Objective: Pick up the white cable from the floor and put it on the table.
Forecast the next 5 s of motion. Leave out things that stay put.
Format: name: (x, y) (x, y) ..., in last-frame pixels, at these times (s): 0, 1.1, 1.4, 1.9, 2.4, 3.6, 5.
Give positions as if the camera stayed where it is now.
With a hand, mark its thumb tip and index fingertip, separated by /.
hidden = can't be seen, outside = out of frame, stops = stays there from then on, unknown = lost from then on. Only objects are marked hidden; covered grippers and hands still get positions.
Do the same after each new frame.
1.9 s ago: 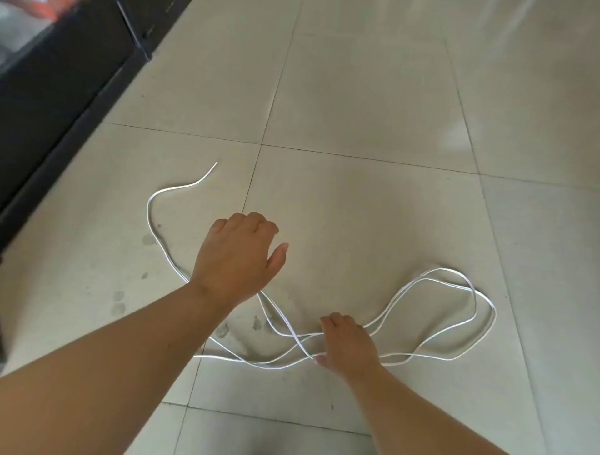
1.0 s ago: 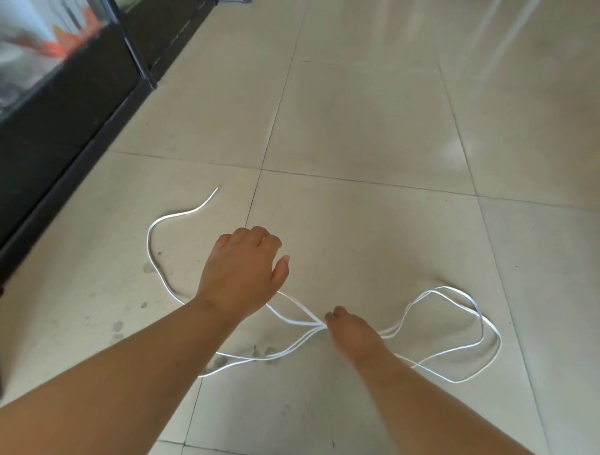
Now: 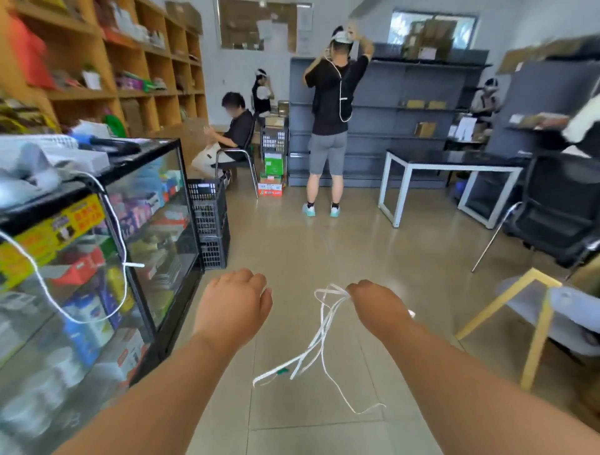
white cable with green connector: (326, 324) (392, 200) (395, 189) (410, 175) (429, 157) (449, 140) (430, 116)
left hand: (263, 289)/(253, 296) (356, 183)/(350, 186) (369, 166)/(363, 169) (390, 156)/(385, 158) (410, 142)/(406, 146) (430, 133)/(426, 134) (416, 116)/(413, 117)
right hand: (364, 297)/(349, 291) (411, 195)/(405, 196) (414, 180)/(409, 182) (428, 166)/(424, 168) (444, 150)/(441, 152) (458, 135)/(459, 135) (437, 108)/(438, 111)

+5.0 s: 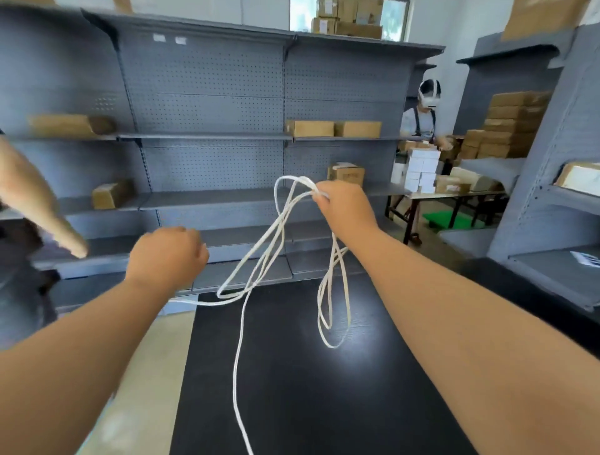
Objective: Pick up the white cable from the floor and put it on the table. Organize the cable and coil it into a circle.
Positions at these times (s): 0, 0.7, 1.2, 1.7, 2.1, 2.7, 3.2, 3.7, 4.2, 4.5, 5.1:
white cable with green connector: (279, 235) (351, 315) (370, 332) (360, 330) (358, 316) (358, 323) (321, 322) (359, 302) (356, 304) (363, 298) (363, 298)
left hand: (199, 239)/(187, 247) (271, 303)/(261, 310) (285, 306)/(274, 314) (280, 303)/(272, 310) (255, 309)/(247, 318) (243, 306)/(236, 313) (270, 276)/(270, 276) (333, 256)/(332, 260) (337, 188)/(339, 194) (357, 183)/(358, 192) (334, 239)/(338, 246)
right hand: (318, 191)/(322, 205) (373, 304)/(373, 305) (400, 328)/(403, 322) (345, 303)/(343, 305) (318, 327)/(314, 332) (306, 327)/(301, 328) (286, 267)/(287, 269) (324, 206)/(325, 208) (363, 190)/(363, 168) (372, 183)/(366, 186) (405, 172)/(399, 178)

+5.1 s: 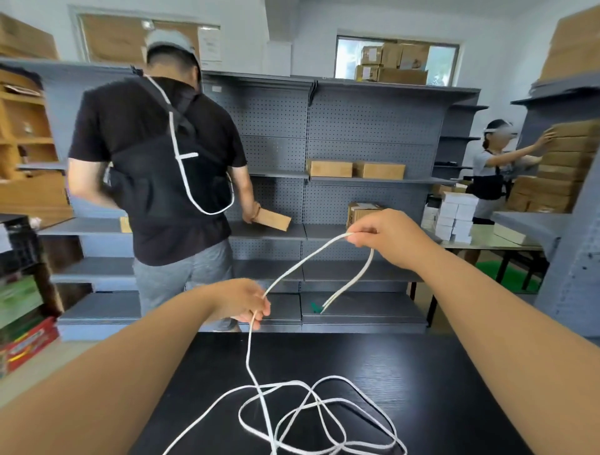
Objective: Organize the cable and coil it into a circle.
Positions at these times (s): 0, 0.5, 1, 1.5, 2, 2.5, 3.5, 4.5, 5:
white cable with green connector: (272, 389) (278, 383) (267, 384) (274, 383) (272, 382) (258, 381) (267, 381) (303, 372) (282, 382)
left hand: (266, 304)/(267, 313) (263, 261)/(276, 261) (255, 262)/(266, 262) (252, 249)/(264, 245) (245, 241)/(257, 253) (265, 249)/(265, 248) (284, 261)/(290, 271) (311, 273)/(321, 277) (294, 232)/(296, 237)
right hand: (346, 235)/(344, 241) (352, 222)/(346, 228) (342, 226)/(337, 227) (335, 238)/(331, 237) (314, 262)/(311, 262) (303, 234)/(302, 217) (312, 242)/(316, 248) (365, 232)/(362, 244) (354, 258)/(347, 261)

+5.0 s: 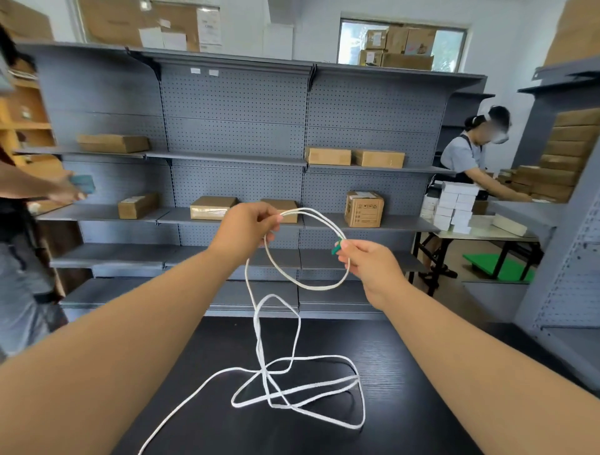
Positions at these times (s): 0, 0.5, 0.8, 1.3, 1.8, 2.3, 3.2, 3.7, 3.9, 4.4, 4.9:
white cable with green connector: (264, 361) (251, 357) (253, 352) (264, 336) (239, 333) (218, 328) (253, 339) (241, 334) (237, 330) stops
left hand: (279, 215)/(281, 220) (286, 226)/(284, 231) (284, 228)/(283, 232) (280, 268)/(282, 263) (238, 179)/(243, 182) (210, 166)/(208, 171) (263, 242)/(273, 242) (263, 224)/(271, 229) (262, 214)/(266, 217) (259, 204)/(263, 206) (262, 213)/(264, 215)
right hand: (340, 242)/(332, 245) (301, 232)/(299, 238) (303, 222)/(296, 226) (324, 196)/(314, 199) (334, 194)/(322, 197) (308, 200)/(296, 204) (326, 194)/(316, 193) (344, 209)/(339, 206) (345, 220)/(339, 217) (327, 228)/(321, 226) (327, 212)/(318, 217)

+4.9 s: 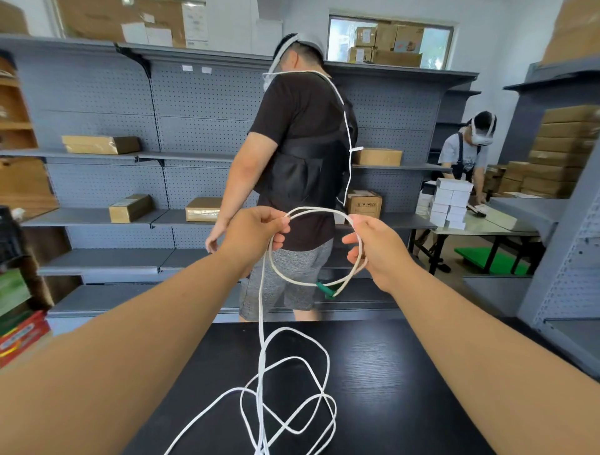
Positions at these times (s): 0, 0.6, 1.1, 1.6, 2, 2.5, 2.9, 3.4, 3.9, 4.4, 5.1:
white cable with green connector: (263, 342) (266, 335) (278, 345) (278, 332) (281, 326) (284, 327) (289, 324) (296, 324) (295, 320) (289, 318) (272, 314)
left hand: (286, 218)/(290, 221) (305, 225)/(311, 229) (306, 249)/(308, 252) (298, 256)/(301, 262) (302, 267)/(309, 248) (308, 276)/(313, 261) (306, 261)/(315, 250) (327, 271)/(329, 254) (299, 228)/(317, 234) (282, 221)/(307, 230) (283, 226)/(287, 242)
right hand: (353, 216)/(343, 221) (328, 223)/(321, 237) (339, 217)/(327, 225) (346, 212)/(333, 219) (357, 207)/(343, 210) (361, 201)/(346, 206) (368, 203)/(353, 206) (377, 206)/(363, 209) (371, 211)/(359, 214) (351, 208)/(338, 225) (354, 217)/(349, 232)

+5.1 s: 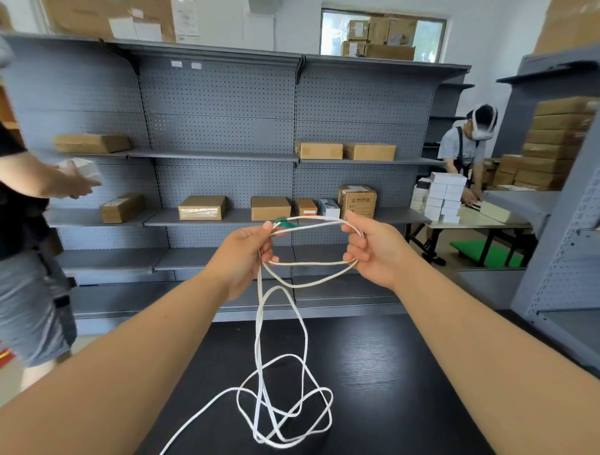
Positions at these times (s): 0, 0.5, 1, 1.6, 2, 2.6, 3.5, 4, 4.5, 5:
white cable with green connector: (262, 314) (260, 315) (258, 314) (262, 305) (283, 305) (299, 298) (179, 347) (170, 366) (190, 338) (227, 374)
left hand: (272, 224)/(276, 240) (278, 230)/(267, 249) (297, 220)/(301, 238) (310, 228)/(306, 243) (314, 220)/(323, 242) (305, 207)/(304, 218) (220, 268)/(213, 280) (190, 265)/(180, 279) (210, 168)/(207, 203) (229, 303)/(226, 312)
right hand: (344, 214)/(339, 229) (346, 218)/(355, 230) (352, 226)/(337, 240) (316, 232)/(312, 252) (329, 218)/(337, 238) (392, 193)/(397, 216) (323, 224)/(332, 250) (324, 250)/(333, 276) (336, 242)/(339, 265) (355, 241)/(363, 263)

